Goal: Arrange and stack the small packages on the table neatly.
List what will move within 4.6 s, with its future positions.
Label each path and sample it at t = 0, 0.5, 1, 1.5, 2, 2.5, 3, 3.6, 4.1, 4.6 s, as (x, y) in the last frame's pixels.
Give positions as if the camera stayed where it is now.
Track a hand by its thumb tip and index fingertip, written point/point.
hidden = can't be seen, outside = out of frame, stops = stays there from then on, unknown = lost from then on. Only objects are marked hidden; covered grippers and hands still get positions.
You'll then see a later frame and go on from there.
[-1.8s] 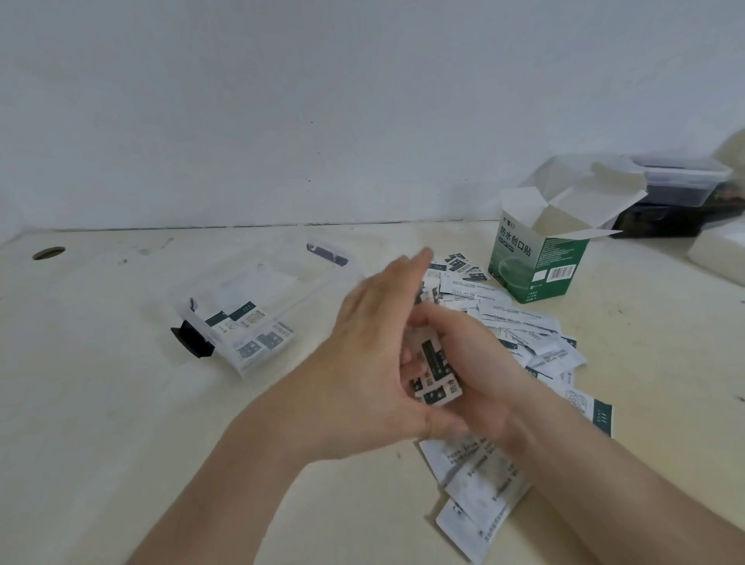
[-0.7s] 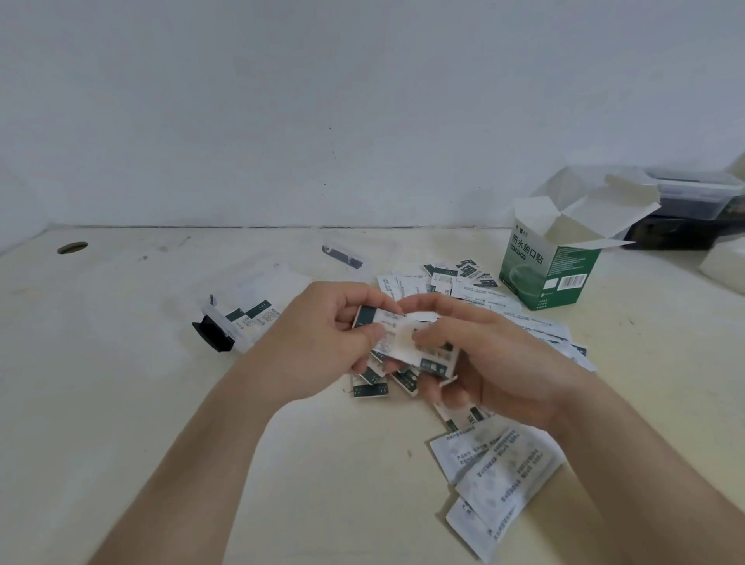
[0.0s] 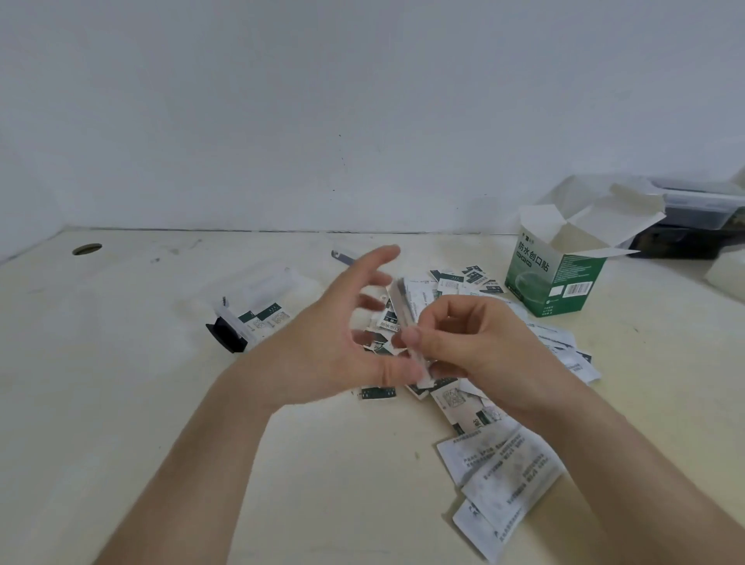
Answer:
stack of green and white bandage packets: (411, 330) (410, 320) (276, 233) (279, 312) (282, 316) (277, 316) stops
thick bunch of green and white bandage packets: hidden hidden hidden hidden hidden hidden (445, 328) (458, 296) (459, 315) (456, 316)
left hand: (435, 376)/(408, 250) (450, 380)/(434, 242) (228, 303)/(256, 307) (228, 328)/(257, 323) (238, 328)/(268, 320) (266, 283)/(314, 280) (408, 345)/(402, 332) (459, 320)/(436, 287) (422, 317)/(432, 299) (470, 326)/(458, 325)
right hand: (400, 340)/(419, 347) (402, 315)/(403, 319) (275, 252)/(299, 242) (278, 325)/(293, 309) (280, 311)/(295, 303) (377, 254)/(381, 261) (476, 344)/(464, 302) (469, 286)/(456, 276) (463, 296)/(445, 295) (466, 280)/(421, 306)

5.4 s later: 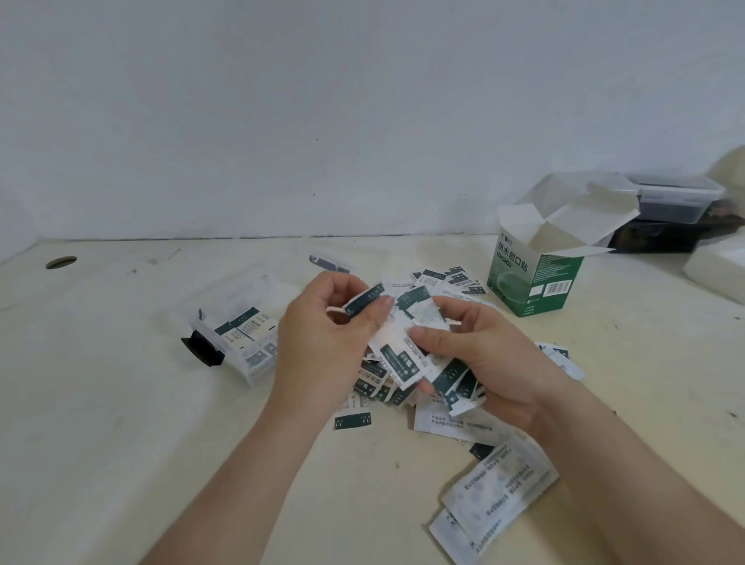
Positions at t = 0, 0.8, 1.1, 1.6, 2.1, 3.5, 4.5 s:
thick bunch of green and white bandage packets: (410, 341) (403, 337) (408, 336) (403, 336) (402, 348) (421, 367) (461, 358)
left hand: (390, 299)/(374, 291) (388, 315)/(370, 290) (385, 318)/(380, 295) (379, 312)/(372, 284) (373, 315)/(383, 303) (414, 338)/(413, 294) (507, 428)/(488, 293)
right hand: (406, 338)/(391, 321) (420, 317)/(407, 300) (446, 306)/(440, 287) (429, 330)/(412, 327) (404, 354)/(417, 349) (468, 274)/(445, 282) (452, 279)/(425, 326)

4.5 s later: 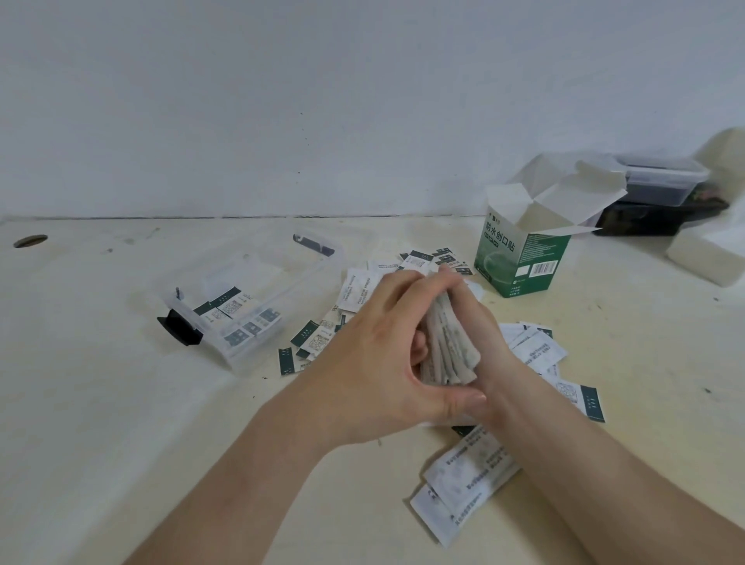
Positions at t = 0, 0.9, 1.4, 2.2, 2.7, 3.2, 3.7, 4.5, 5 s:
thick bunch of green and white bandage packets: (445, 335) (422, 310) (388, 312) (387, 305) (378, 299) (351, 301) (284, 275) (243, 246) (256, 283)
left hand: (489, 404)/(473, 270) (442, 372)/(446, 259) (415, 314)/(418, 254) (391, 272)/(386, 282) (430, 325)/(393, 218) (409, 350)/(401, 247) (277, 216)/(291, 193) (206, 225)/(231, 200) (170, 333)/(242, 308)
right hand: (438, 257)/(410, 304) (393, 338)/(393, 309) (372, 362)/(348, 318) (392, 275)/(366, 307) (382, 300)/(379, 316) (357, 296)/(341, 296) (308, 286)/(331, 281) (258, 272)/(267, 244) (265, 299)/(280, 282)

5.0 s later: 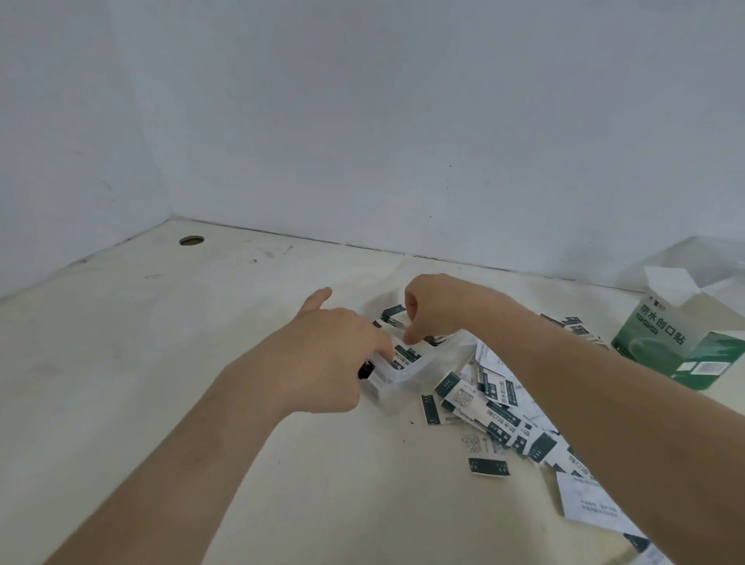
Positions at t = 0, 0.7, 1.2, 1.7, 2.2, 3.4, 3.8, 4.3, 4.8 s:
small bunch of green and white bandage packets: hidden hidden hidden hidden (532, 382) (592, 377) (568, 369) (589, 362) (573, 367)
left hand: (343, 363)/(400, 349) (345, 356)/(396, 349) (348, 351)/(408, 334) (479, 411)/(509, 394) (517, 372)/(510, 381) (504, 375)/(516, 359) (563, 369)/(570, 362) (544, 477)/(504, 392) (518, 364)/(552, 356)
right hand: (405, 339)/(417, 324) (403, 338)/(413, 326) (437, 268)/(432, 274) (532, 418)/(526, 405) (553, 384)/(546, 397) (603, 371)/(586, 363) (565, 360)/(548, 370) (585, 365)/(570, 357) (573, 377)/(557, 366)

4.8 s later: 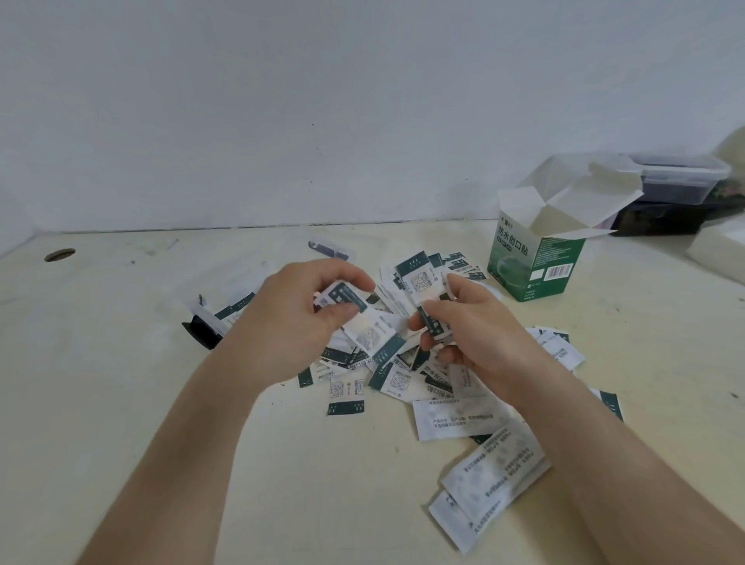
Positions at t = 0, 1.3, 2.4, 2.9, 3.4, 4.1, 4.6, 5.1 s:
small bunch of green and white bandage packets: (424, 296) (405, 315) (394, 310) (377, 311) (371, 339) (397, 321) (402, 339) (355, 277)
left hand: (358, 303)/(379, 288) (384, 310)/(380, 275) (417, 347)/(407, 264) (376, 241)/(388, 264) (366, 252)/(357, 304) (441, 372)/(434, 252) (397, 292)/(404, 289) (341, 243)/(341, 250)
right hand: (425, 306)/(410, 298) (391, 306)/(378, 294) (390, 297)/(369, 315) (382, 324)/(363, 323) (353, 351)/(376, 349) (386, 316)/(393, 318) (394, 360)/(394, 330) (357, 304)/(370, 281)

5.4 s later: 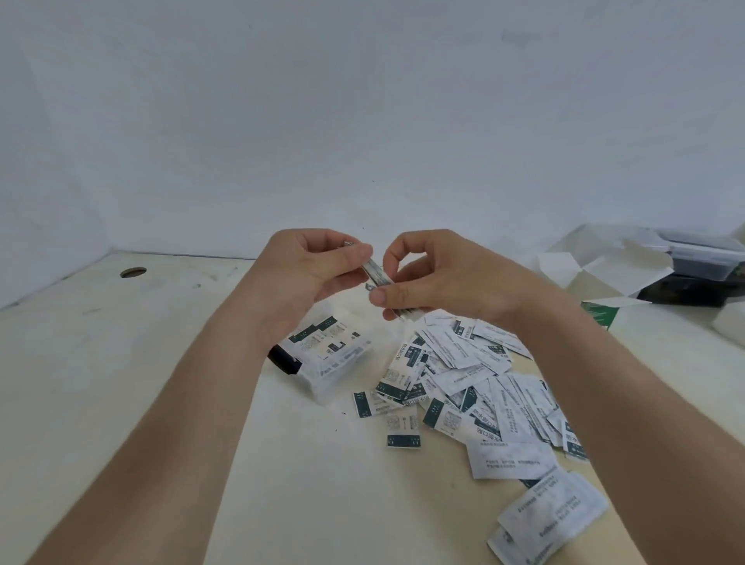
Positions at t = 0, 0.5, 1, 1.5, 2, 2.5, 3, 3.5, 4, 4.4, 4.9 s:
small bunch of green and white bandage packets: (383, 282) (352, 291) (352, 316) (353, 323) (354, 329) (358, 318) stops
few green and white bandage packets: hidden hidden hidden hidden hidden (416, 363) (416, 363) (416, 363) (411, 371) (412, 371) (440, 374)
left hand: (369, 250)/(370, 254) (325, 304)/(351, 313) (326, 332)/(334, 345) (325, 335)/(324, 347) (324, 337)/(340, 343) (326, 309)/(355, 310) (424, 386)/(425, 382) (386, 363)/(405, 322) (409, 375)/(406, 362) (409, 370)/(412, 354) (424, 390)/(446, 343)
right hand: (370, 301)/(388, 283) (361, 300)/(364, 289) (370, 314)/(363, 302) (352, 307)/(351, 311) (358, 309)/(358, 320) (366, 279)/(356, 292) (450, 369)/(439, 351) (448, 363)/(446, 360) (421, 377)/(408, 347) (422, 352)/(425, 342) (426, 373)/(422, 352)

